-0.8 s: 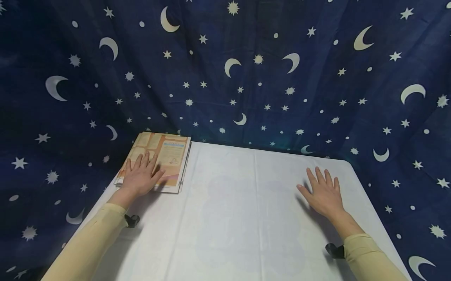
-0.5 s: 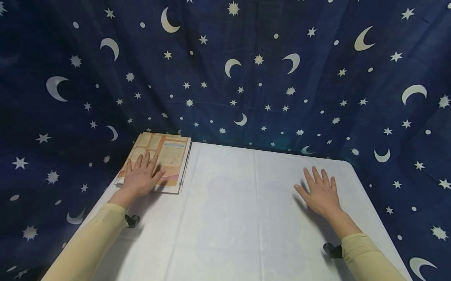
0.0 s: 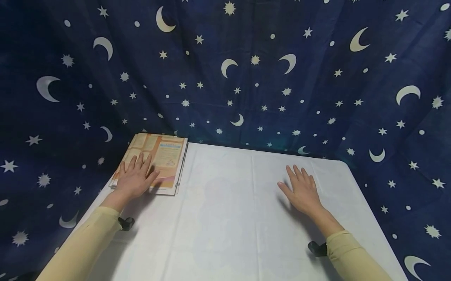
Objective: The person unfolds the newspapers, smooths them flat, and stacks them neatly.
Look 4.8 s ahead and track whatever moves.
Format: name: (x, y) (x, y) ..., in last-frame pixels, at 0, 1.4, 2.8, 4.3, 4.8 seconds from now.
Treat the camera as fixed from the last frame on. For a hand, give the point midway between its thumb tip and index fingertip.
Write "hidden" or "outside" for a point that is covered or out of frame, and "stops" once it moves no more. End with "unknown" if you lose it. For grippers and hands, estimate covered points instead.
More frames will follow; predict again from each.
newspaper with orange back page: (153, 162) (154, 162) (155, 161) (232, 165) (249, 173)
left hand: (154, 164) (131, 161) (142, 170) (211, 175) (229, 182)
right hand: (286, 175) (199, 170) (185, 179) (254, 172) (272, 180)

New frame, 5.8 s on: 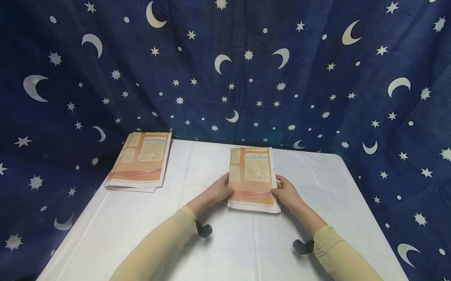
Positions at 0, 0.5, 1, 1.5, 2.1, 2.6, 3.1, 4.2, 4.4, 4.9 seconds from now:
newspaper with orange back page: (252, 177) (251, 179) (251, 179) (251, 180) (250, 178) (250, 177) (250, 176) (246, 174) (246, 173) (240, 177)
left hand: (235, 182) (234, 183) (233, 184) (236, 194) stops
right hand: (275, 184) (276, 186) (276, 185) (276, 184) (273, 187) (271, 199) (265, 202) (249, 195) (245, 191) (229, 180)

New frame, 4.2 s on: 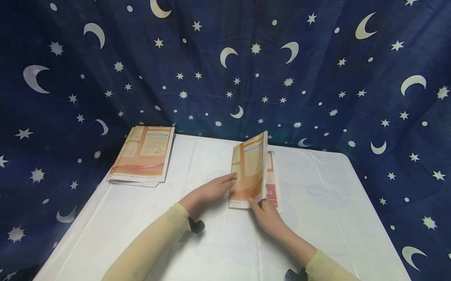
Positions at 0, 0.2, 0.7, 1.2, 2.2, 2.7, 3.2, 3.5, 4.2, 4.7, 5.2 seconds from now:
newspaper with orange back page: (250, 172) (250, 171) (244, 175) (232, 173) (230, 175) (229, 175) (229, 176) (229, 176) (232, 181) stops
left hand: (237, 177) (235, 167) (223, 151) (210, 147) (188, 164) (188, 168) (198, 178) (197, 180) (199, 187) (191, 183) (192, 180)
right hand: (253, 193) (249, 189) (232, 178) (219, 183) (275, 194) (275, 196) (273, 194) (272, 194) (276, 202) stops

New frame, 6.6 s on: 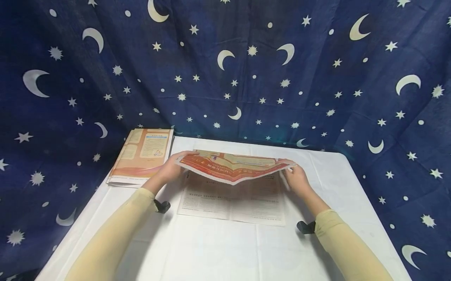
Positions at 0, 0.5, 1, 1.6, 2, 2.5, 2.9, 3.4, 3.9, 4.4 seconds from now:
newspaper with orange back page: (233, 178) (237, 173) (239, 172) (240, 172) (242, 180) (246, 188) (249, 190) stops
left hand: (195, 158) (200, 146) (202, 150) (201, 152) (201, 156) (206, 165) (208, 167) (212, 166) (251, 193) unknown
right hand: (281, 163) (288, 156) (288, 154) (287, 163) (288, 168) (294, 178) stops

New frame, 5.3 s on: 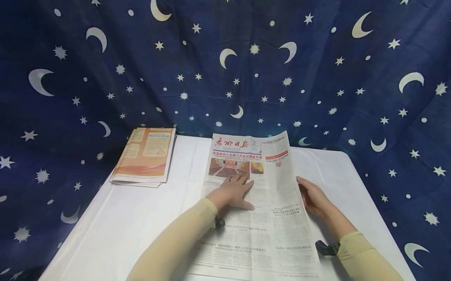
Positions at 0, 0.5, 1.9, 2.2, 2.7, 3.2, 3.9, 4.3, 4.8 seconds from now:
right hand: (296, 179) (295, 179) (290, 178) (295, 176) (290, 173) (285, 173) (295, 174) (299, 180) (310, 182)

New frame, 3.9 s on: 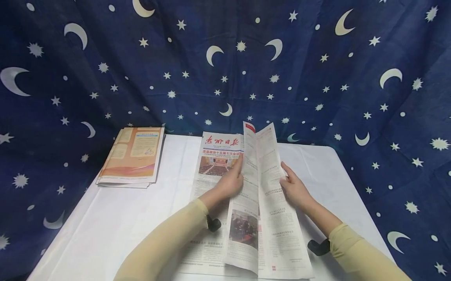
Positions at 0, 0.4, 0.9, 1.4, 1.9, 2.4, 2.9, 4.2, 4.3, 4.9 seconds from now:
left hand: (243, 163) (235, 161) (211, 155) (186, 148) (169, 153) (161, 163) (161, 172) (165, 180) (163, 181) (178, 201)
right hand: (284, 170) (288, 175) (298, 178) (317, 170) (346, 168) (353, 173) (356, 186) (352, 196) (352, 196) (337, 201)

